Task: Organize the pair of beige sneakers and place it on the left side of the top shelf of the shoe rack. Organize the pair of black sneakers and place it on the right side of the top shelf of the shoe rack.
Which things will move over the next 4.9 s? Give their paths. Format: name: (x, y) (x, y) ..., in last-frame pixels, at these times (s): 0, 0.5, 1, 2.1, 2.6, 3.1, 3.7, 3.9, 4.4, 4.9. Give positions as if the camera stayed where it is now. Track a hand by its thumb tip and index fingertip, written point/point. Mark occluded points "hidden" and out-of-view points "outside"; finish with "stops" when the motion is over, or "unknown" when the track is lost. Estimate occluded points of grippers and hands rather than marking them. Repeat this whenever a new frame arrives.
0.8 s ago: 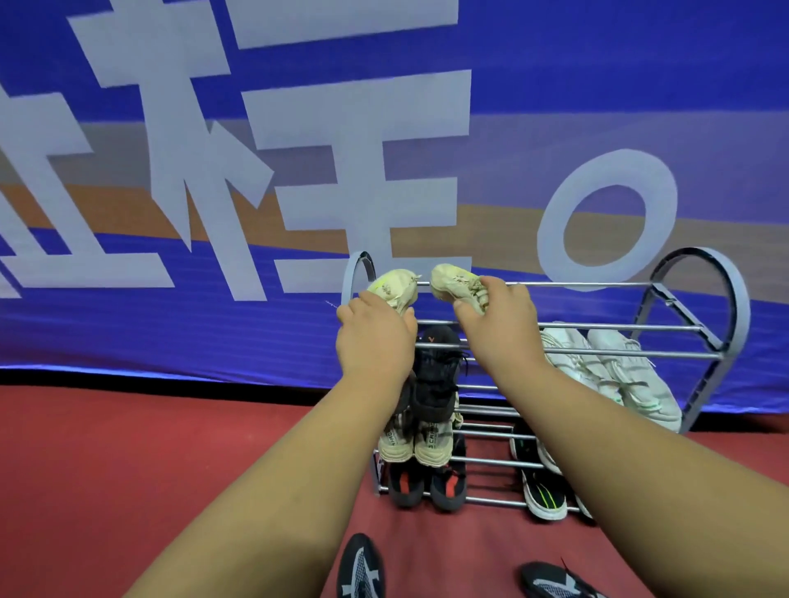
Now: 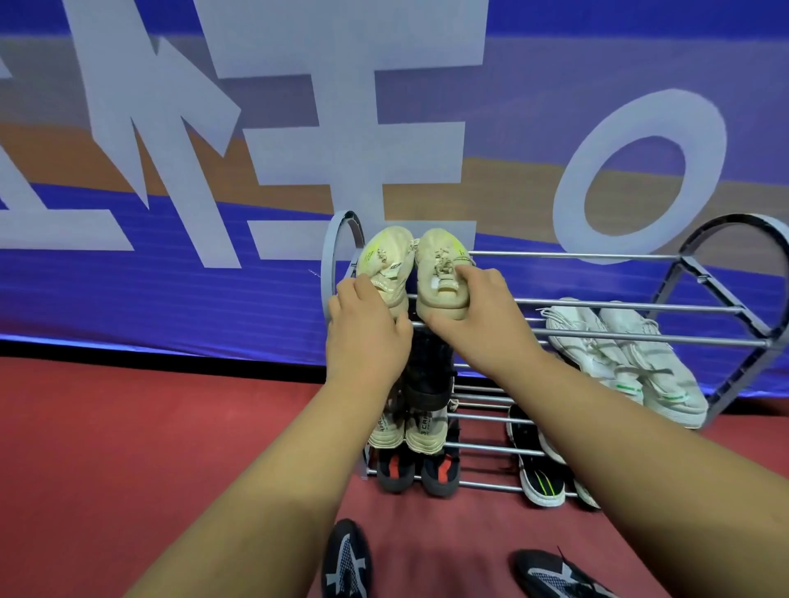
black sneaker with gray pattern: (348, 572) (348, 572) (348, 572) (350, 595) (348, 591) outside (419, 511) (452, 474) (583, 345) (622, 268)
black sneaker with gray pattern: (567, 582) (567, 582) (567, 582) outside outside (461, 593) (550, 517) (622, 485) outside (780, 255)
left hand: (399, 316)/(367, 287) (384, 330)/(366, 303) (429, 539)/(409, 525) outside outside outside (442, 566)/(407, 556) (483, 544)/(439, 526) (612, 399)/(549, 407) (651, 296)/(597, 305)
right hand: (422, 309)/(445, 281) (445, 332)/(465, 290) (546, 547)/(543, 532) outside outside/(487, 592) outside/(478, 583) (526, 522)/(557, 494) (589, 483)/(610, 448) (788, 377)/outside (728, 305)/(755, 305)

